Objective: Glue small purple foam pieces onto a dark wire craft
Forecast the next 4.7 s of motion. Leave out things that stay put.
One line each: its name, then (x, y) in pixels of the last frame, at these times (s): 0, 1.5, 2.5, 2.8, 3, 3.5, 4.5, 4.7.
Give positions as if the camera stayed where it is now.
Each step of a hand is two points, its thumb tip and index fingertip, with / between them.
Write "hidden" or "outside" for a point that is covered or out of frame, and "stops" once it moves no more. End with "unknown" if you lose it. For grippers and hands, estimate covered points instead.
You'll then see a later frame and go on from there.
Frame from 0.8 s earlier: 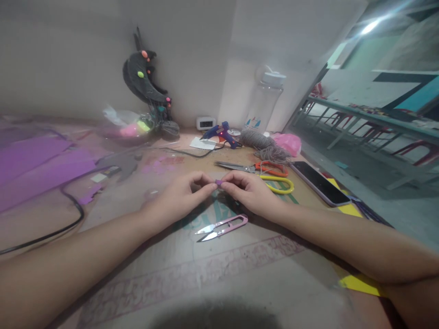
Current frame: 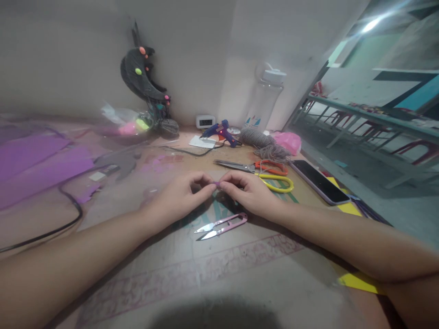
small purple foam piece with grey yarn: (217, 184) (215, 178) (211, 172) (212, 173) (212, 174) (213, 173) (210, 171) (208, 170)
blue hot glue gun: (220, 131) (220, 131) (220, 131) (220, 131) (220, 131) (223, 122) (258, 166) (254, 174)
left hand: (216, 185)/(214, 192) (216, 182)/(212, 189) (212, 174)/(210, 182) (212, 176)/(210, 183) (212, 176)/(210, 183) (212, 177)/(211, 184) (210, 173)/(209, 178) (209, 172)/(207, 178)
right hand: (219, 184)/(219, 190) (220, 185)/(219, 188) (234, 169)/(231, 159) (240, 151)/(238, 140) (232, 143)/(232, 130) (226, 136)/(226, 131) (247, 177)/(244, 175) (244, 185)/(245, 185)

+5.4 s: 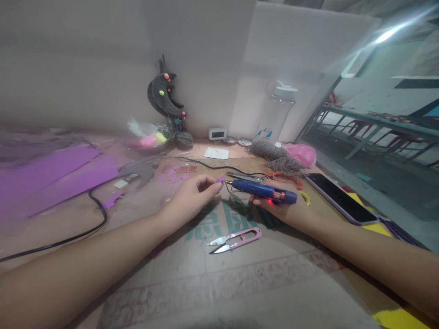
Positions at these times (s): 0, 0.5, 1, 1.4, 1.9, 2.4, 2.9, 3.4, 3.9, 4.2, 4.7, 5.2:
blue hot glue gun: (263, 190) (262, 191) (263, 190) (263, 190) (263, 191) (263, 190) (263, 189) (264, 189) (264, 189) (271, 174) (254, 140) (232, 142)
right hand: (253, 199)/(259, 200) (254, 199)/(263, 200) (254, 199)/(263, 200) (254, 198)/(264, 200) (254, 198)/(263, 201) (254, 198)/(262, 199) (255, 197)/(263, 199) (254, 197)/(263, 199) (254, 197)/(262, 198) (261, 180)/(262, 187) (247, 152)/(249, 149) (233, 146)/(236, 143)

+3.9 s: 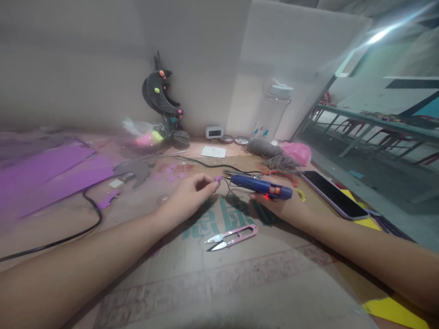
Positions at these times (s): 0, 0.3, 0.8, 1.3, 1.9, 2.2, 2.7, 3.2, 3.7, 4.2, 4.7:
small purple foam piece with grey yarn: (218, 179) (218, 180) (219, 179) (220, 180) (220, 182) (221, 182) (224, 184) (226, 185) (222, 184) stops
blue hot glue gun: (260, 186) (266, 172) (250, 139) (229, 141) stops
left hand: (220, 182)/(215, 191) (220, 182)/(215, 191) (220, 183)/(217, 191) (221, 184)/(217, 192) (222, 185)/(219, 192) (223, 186)/(220, 192) (225, 188)/(222, 194) (225, 187)/(226, 188) (222, 183)/(221, 191) (225, 186)/(224, 190) (223, 186)/(221, 195)
right hand: (251, 194)/(258, 196) (258, 178)/(258, 185) (243, 150)/(245, 148) (230, 145)/(233, 142) (229, 186)/(230, 174) (229, 186)/(229, 182) (224, 189)/(226, 190) (222, 191)/(225, 193) (225, 186)/(230, 192) (223, 189)/(225, 193) (230, 186)/(229, 186)

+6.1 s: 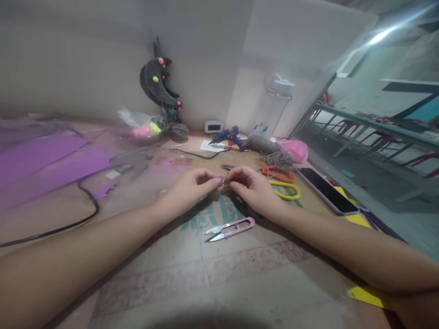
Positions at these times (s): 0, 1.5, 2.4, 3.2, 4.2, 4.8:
small purple foam piece with grey yarn: (222, 179) (224, 181) (223, 183) (225, 192) (225, 189) (227, 188)
right hand: (229, 184)/(226, 181) (226, 183)/(227, 185) (225, 184)/(225, 186) (227, 194)/(228, 195) (234, 179)/(228, 188) (228, 184)/(228, 187)

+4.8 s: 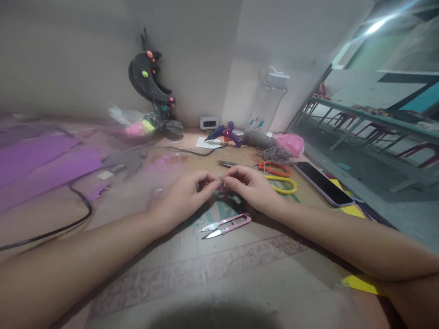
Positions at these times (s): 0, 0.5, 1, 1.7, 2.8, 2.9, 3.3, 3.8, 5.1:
small purple foam piece with grey yarn: (222, 185) (223, 184) (221, 184) (219, 177) (217, 175) (217, 174) (213, 172) (211, 173) (215, 187)
pink thread snips: (227, 225) (227, 225) (227, 225) (227, 225) (227, 225) (227, 225) (217, 230) (213, 234) (225, 183)
left hand: (220, 183)/(220, 190) (222, 185)/(221, 191) (221, 184)/(218, 192) (219, 178)/(215, 187) (218, 176)/(213, 185) (218, 175)/(214, 183) (214, 172)/(214, 178) (211, 171)/(208, 181) (218, 184)/(211, 193)
right hand: (223, 180)/(223, 183) (224, 180)/(227, 185) (230, 170)/(229, 174) (228, 176)/(230, 174) (230, 177)/(229, 177) (229, 178)/(226, 178) (222, 249)/(215, 226) (225, 226)/(212, 224) (226, 189)/(217, 178)

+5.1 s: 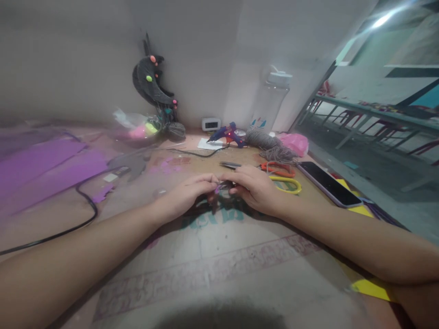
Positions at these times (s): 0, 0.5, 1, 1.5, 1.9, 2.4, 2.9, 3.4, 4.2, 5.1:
small purple foam piece with grey yarn: (217, 188) (217, 188) (218, 187) (216, 179) (218, 179) (218, 179) (219, 181) (224, 187) (215, 173) (219, 180)
pink thread snips: (227, 185) (227, 184) (227, 184) (233, 177) (238, 171) (244, 167) (245, 166) (245, 171) (237, 180) (239, 180)
left hand: (220, 186)/(213, 195) (219, 186)/(214, 196) (219, 185)/(214, 195) (215, 176)/(211, 187) (216, 176)/(214, 185) (217, 175)/(214, 185) (218, 177)/(215, 187) (222, 183)/(220, 194) (217, 173)/(216, 181) (218, 177)/(214, 188)

